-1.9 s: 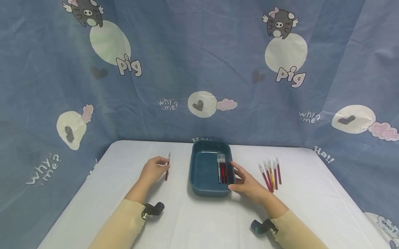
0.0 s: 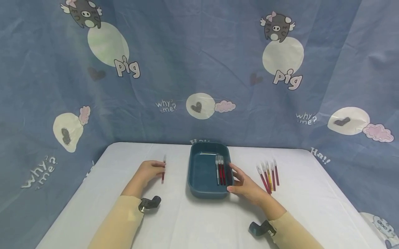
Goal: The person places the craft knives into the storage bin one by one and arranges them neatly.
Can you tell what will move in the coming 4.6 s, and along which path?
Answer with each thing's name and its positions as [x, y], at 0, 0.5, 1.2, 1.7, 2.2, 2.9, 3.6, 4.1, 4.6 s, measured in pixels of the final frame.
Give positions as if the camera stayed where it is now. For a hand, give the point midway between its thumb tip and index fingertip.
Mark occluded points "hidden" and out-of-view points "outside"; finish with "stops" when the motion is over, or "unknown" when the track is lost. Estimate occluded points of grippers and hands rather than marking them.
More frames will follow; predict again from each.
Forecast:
red craft knife with clear cap: [164, 169] [163, 171] [169, 170] [180, 167] [200, 163] [210, 162] [213, 168] [214, 170] [215, 171]
left hand: [160, 167] [160, 168] [165, 168] [176, 165] [196, 161] [206, 162] [209, 167] stops

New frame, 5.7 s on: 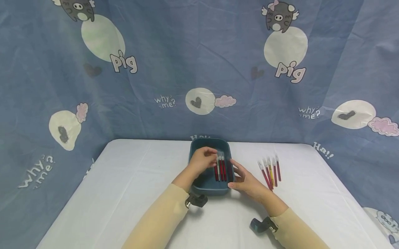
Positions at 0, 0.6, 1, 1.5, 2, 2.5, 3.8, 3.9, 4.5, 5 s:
left hand: [211, 153] [200, 155] [191, 160] [184, 164] [187, 169] stops

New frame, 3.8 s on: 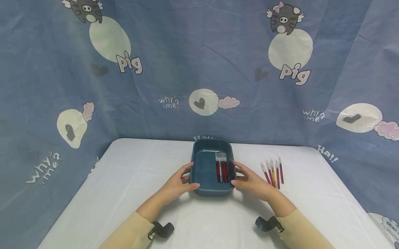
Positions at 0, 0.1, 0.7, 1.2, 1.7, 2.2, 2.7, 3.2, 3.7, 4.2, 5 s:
right hand: [226, 171] [229, 170] [250, 167] [266, 164] [272, 165] [274, 167] [273, 168] [272, 169] [273, 168] [275, 168] [268, 166]

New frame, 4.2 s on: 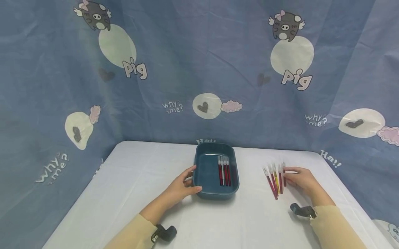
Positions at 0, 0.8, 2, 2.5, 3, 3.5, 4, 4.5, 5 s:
red craft knife with clear cap: [284, 174] [279, 171] [248, 165] [232, 162] [218, 162] [210, 165] [206, 168] stops
right hand: [277, 172] [271, 169] [242, 163] [225, 160] [211, 161] [204, 163] [199, 166] stops

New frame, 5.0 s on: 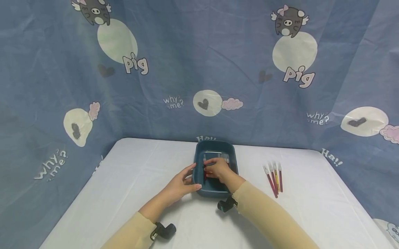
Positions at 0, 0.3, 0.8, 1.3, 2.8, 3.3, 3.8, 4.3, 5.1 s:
right hand: [198, 166] [198, 166] [200, 164] [207, 159] [265, 167] [272, 170] [272, 172] stops

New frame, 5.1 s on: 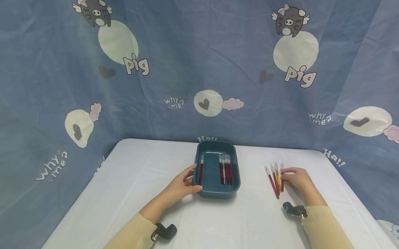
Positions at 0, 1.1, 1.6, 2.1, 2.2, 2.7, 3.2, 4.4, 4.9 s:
red craft knife with clear cap: [282, 177] [282, 175] [274, 170] [260, 163] [257, 162] [242, 157] [225, 159] [206, 167] [206, 168]
right hand: [274, 174] [275, 172] [264, 166] [252, 158] [249, 157] [235, 153] [219, 155] [201, 162] [199, 165]

